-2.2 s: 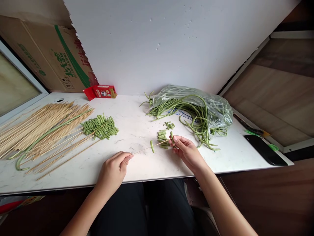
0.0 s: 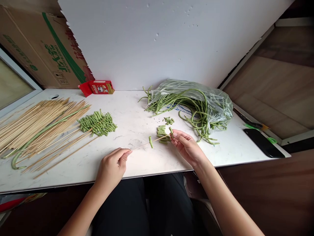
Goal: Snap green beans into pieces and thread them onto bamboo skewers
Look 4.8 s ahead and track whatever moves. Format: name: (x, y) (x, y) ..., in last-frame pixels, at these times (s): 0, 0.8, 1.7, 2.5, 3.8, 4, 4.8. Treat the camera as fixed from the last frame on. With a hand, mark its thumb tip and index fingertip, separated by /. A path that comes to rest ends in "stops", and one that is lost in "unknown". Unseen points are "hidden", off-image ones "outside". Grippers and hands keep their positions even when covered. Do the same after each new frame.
green bean piece: (171, 132) (171, 133) (169, 134) (169, 134) (156, 144) (156, 145) (150, 136)
right hand: (174, 133)/(172, 131) (173, 134)/(172, 133) (170, 136)/(169, 134) (171, 134)/(169, 136) (157, 144)/(157, 148) (156, 145)/(156, 148) (165, 142)/(164, 142)

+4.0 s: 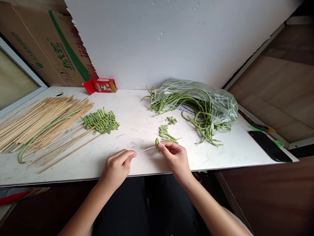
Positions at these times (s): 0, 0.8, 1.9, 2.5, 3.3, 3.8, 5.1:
bamboo skewer with green bean: (153, 147) (148, 138) (151, 141) (153, 143) stops
green bean piece: (158, 144) (153, 136) (156, 138) (157, 140) stops
green bean piece: hidden (167, 143) (177, 131) stops
right hand: (158, 145)/(158, 148) (168, 142)/(166, 142) (178, 132)/(176, 131) (179, 132)/(176, 130) (178, 132)/(175, 131) stops

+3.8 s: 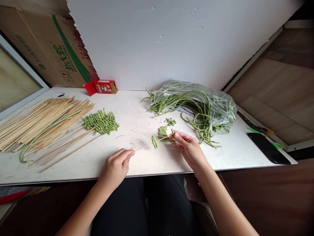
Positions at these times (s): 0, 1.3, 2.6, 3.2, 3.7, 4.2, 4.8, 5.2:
green bean piece: (173, 132) (174, 133) (171, 135) (171, 134) (163, 140) (156, 139) stops
green bean piece: hidden hidden hidden hidden hidden hidden (172, 139) (177, 135)
right hand: (176, 134)/(173, 133) (175, 135)/(173, 134) (172, 138)/(171, 135) (173, 135)/(171, 137) (163, 141)/(162, 144) (176, 133)/(168, 136) (172, 143)/(176, 145) (178, 135)/(177, 132)

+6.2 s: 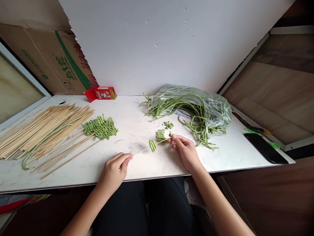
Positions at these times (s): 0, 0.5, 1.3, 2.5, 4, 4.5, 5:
green bean piece: (171, 136) (170, 136) (169, 136) (168, 137) (155, 141) (156, 142) (157, 144)
green bean piece: hidden hidden hidden hidden (167, 141) (173, 137) (172, 136)
right hand: (173, 136)/(169, 138) (172, 136)/(168, 139) (171, 137)/(168, 139) (168, 139)/(166, 140) (172, 139)/(171, 131) (176, 138)/(171, 137) (174, 138)/(173, 135)

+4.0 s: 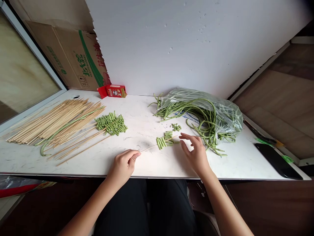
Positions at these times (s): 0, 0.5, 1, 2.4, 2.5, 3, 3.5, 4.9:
green bean piece: (176, 142) (183, 140) (182, 138) (180, 139) (180, 139) (180, 139) (178, 140) (178, 142)
right hand: (181, 141)/(180, 133) (185, 140)/(180, 139) (184, 140)/(182, 137) (180, 142)/(180, 139) (180, 142)/(180, 139) (179, 143)/(180, 139) (177, 143)/(179, 141) (179, 144)/(178, 145)

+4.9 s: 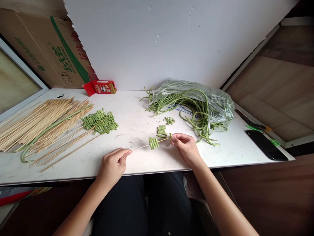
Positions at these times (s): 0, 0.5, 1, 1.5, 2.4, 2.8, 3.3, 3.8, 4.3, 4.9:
green bean piece: (153, 143) (153, 144) (154, 145) (154, 142) (151, 137) (153, 140) stops
green bean piece: (155, 142) (154, 143) (156, 144) (156, 141) (153, 136) (155, 139) stops
green bean piece: (157, 142) (157, 143) (158, 144) (158, 141) (155, 136) (157, 138) stops
green bean piece: (171, 136) (170, 136) (165, 140) (160, 140) (157, 135) (159, 138) stops
green bean piece: hidden hidden hidden hidden (164, 135) (171, 131) stops
right hand: (171, 137)/(171, 139) (170, 138)/(170, 139) (166, 142)/(166, 141) (164, 142)/(163, 143) (169, 137)/(167, 135) (173, 133)/(170, 131) (171, 134)/(170, 131) (171, 135)/(171, 131) (173, 134)/(173, 132) (173, 132)/(170, 131)

